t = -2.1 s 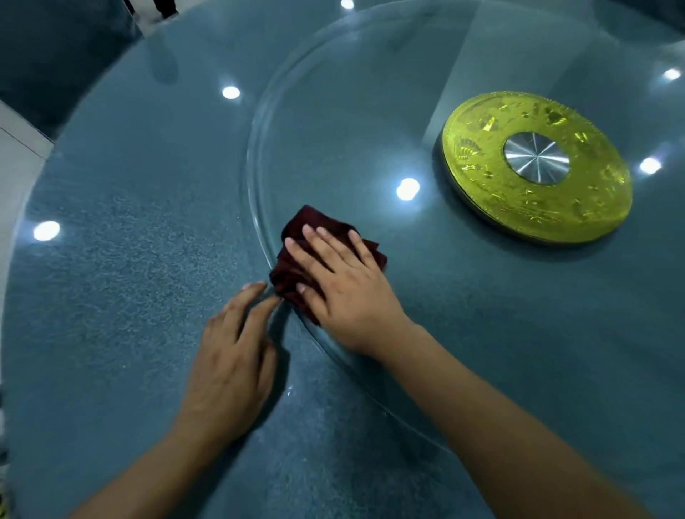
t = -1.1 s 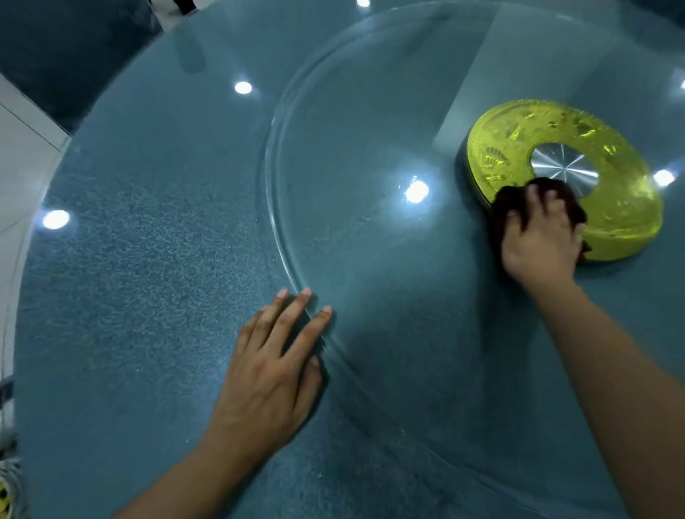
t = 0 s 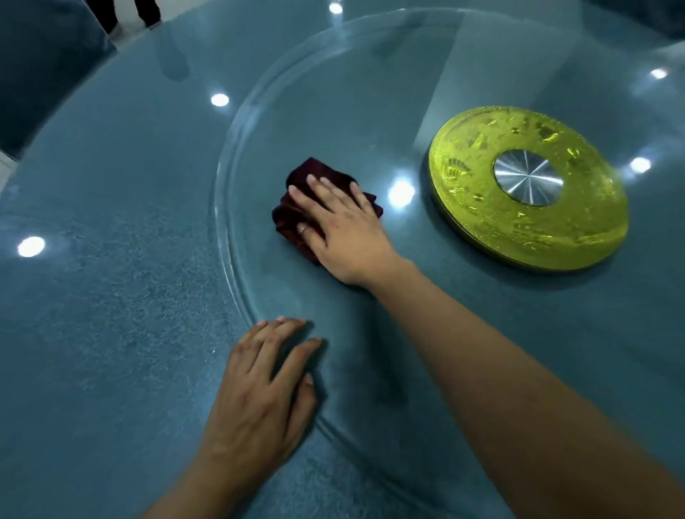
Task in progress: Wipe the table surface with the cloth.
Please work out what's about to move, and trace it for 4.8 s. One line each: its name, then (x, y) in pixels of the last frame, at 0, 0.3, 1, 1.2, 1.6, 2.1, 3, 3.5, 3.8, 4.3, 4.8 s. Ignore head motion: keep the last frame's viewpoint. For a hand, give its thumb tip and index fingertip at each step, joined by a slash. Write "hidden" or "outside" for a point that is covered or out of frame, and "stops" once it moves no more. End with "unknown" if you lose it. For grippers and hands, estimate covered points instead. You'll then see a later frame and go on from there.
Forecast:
dark red cloth: (323, 208) (599, 230) (602, 132) (494, 112) (653, 172) (584, 178) (414, 112) (640, 196) (523, 198) (645, 285) (333, 351)
left hand: (306, 374)/(316, 344) (338, 308)/(339, 286) (416, 216)/(414, 202) (416, 215)/(417, 203) (411, 219)/(417, 203) (412, 220)/(412, 215) (302, 251)/(303, 228) (300, 253)/(298, 235) (298, 257)/(297, 239) (294, 278)/(296, 251) (242, 385)/(246, 339)
right hand: (302, 225)/(295, 188) (575, 213)/(604, 200) (584, 120)/(606, 112) (477, 115)/(487, 98) (632, 156)/(655, 148) (561, 173)/(577, 149) (395, 114)/(400, 91) (610, 180)/(633, 173) (501, 194)/(517, 170) (614, 268)/(643, 254) (300, 379)/(305, 326)

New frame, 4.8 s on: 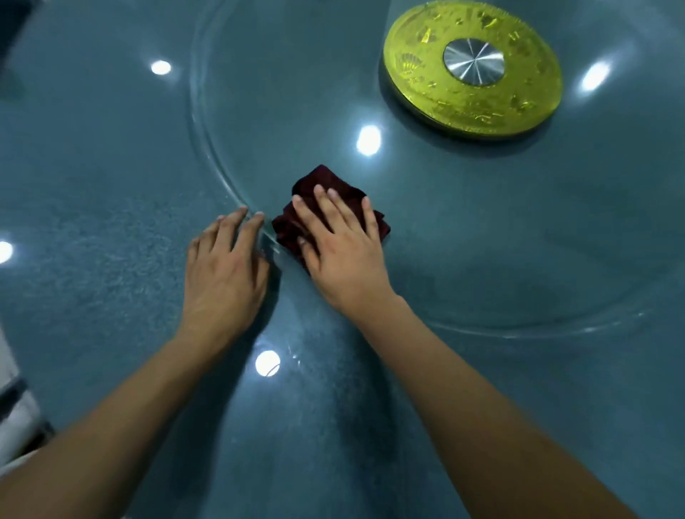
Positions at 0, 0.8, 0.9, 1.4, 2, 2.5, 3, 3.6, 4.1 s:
dark red cloth: (329, 216) (435, 391) (438, 371) (184, 322) (402, 428) (419, 441) (135, 463) (57, 388) outside
left hand: (258, 256)/(253, 220) (218, 446)/(214, 401) (217, 446)/(215, 401) (112, 425)/(119, 396) (100, 516)/(103, 460) outside/(105, 464) outside outside/(27, 354) outside/(2, 356)
right hand: (305, 242)/(302, 200) (396, 405)/(425, 357) (394, 379)/(436, 340) (148, 350)/(158, 301) (381, 439)/(384, 390) (376, 455)/(401, 397) (106, 489)/(123, 425) (3, 405)/(33, 355) outside/(335, 506)

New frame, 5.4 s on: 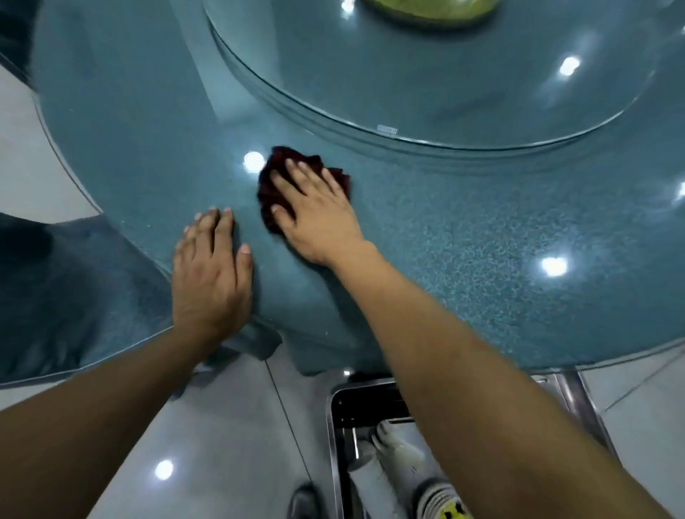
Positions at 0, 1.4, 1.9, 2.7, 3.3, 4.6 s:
dark red cloth: (301, 189) (413, 300) (287, 272) (311, 194) (183, 233) (216, 119)
left hand: (241, 246)/(224, 215) (195, 309)/(195, 305) (112, 196)/(125, 186) (93, 175)/(104, 162) (99, 184)/(101, 150) (104, 166)/(136, 146)
right hand: (278, 210)/(279, 175) (374, 299)/(402, 273) (259, 298)/(275, 258) (280, 214)/(298, 187) (162, 263)/(163, 227) (182, 122)/(211, 101)

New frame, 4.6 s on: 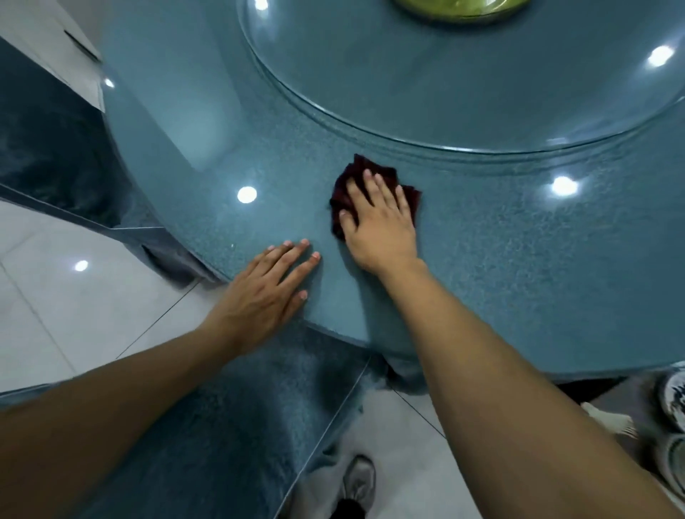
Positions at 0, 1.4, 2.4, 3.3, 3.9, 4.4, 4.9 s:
dark red cloth: (372, 197) (312, 254) (363, 226) (318, 142) (269, 131) (185, 103) (197, 157)
left hand: (303, 289)/(311, 255) (190, 164)/(192, 146) (185, 166)/(191, 148) (147, 78)/(155, 70) (145, 74)/(161, 69) (143, 76)/(163, 71) (143, 53)/(159, 34)
right hand: (345, 214)/(354, 181) (279, 261)/(311, 238) (331, 222)/(368, 210) (293, 129)/(332, 129) (241, 129)/(278, 121) (158, 103)/(188, 90) (181, 144)/(217, 150)

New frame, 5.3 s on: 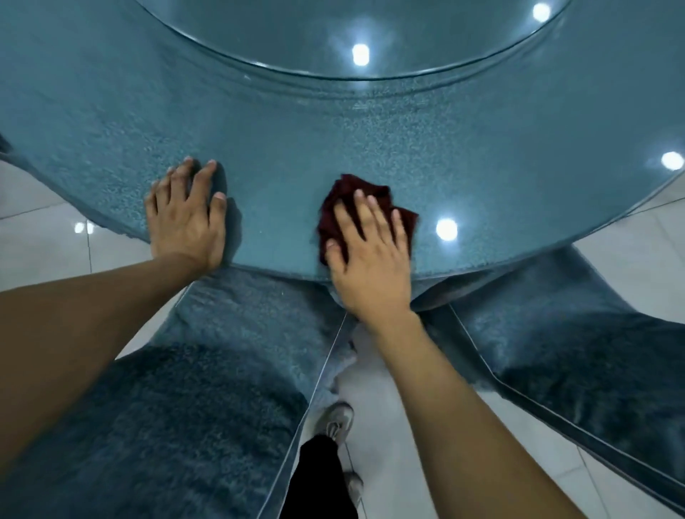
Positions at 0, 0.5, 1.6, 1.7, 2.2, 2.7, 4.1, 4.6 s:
dark red cloth: (364, 220) (292, 240) (404, 167) (353, 127) (327, 122) (162, 104) (130, 148) (72, 74)
left hand: (216, 193)/(207, 165) (211, 196)/(204, 168) (111, 131)/(113, 106) (110, 130)/(112, 105) (106, 128)/(111, 104) (102, 129)/(110, 108) (28, 71)/(45, 52) (4, 53)/(25, 34)
right hand: (335, 245)/(344, 209) (264, 262)/(278, 223) (374, 149)/(416, 145) (322, 122)/(361, 111) (297, 128)/(327, 112) (131, 122)/(149, 94) (95, 159)/(132, 140) (38, 80)/(72, 60)

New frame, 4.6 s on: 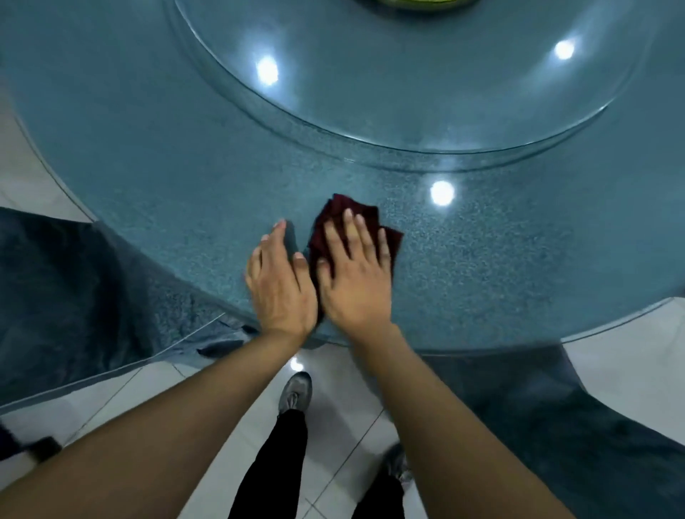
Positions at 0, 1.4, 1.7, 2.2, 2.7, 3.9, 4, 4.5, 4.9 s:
dark red cloth: (353, 238) (285, 221) (472, 273) (272, 279) (206, 257) (337, 197) (297, 165) (287, 167) (136, 111)
left hand: (293, 255)/(280, 224) (214, 206)/(208, 176) (213, 206)/(208, 176) (213, 209)/(207, 176) (157, 182)/(171, 157) (123, 149)/(130, 122) (108, 134)/(125, 118) (67, 76)/(84, 51) (65, 77)/(82, 52)
right hand: (326, 262)/(335, 224) (252, 237)/(267, 203) (438, 274)/(465, 249) (240, 297)/(256, 261) (168, 269)/(197, 236) (313, 179)/(351, 172) (272, 151)/(309, 142) (260, 155)/(300, 148) (97, 112)/(131, 94)

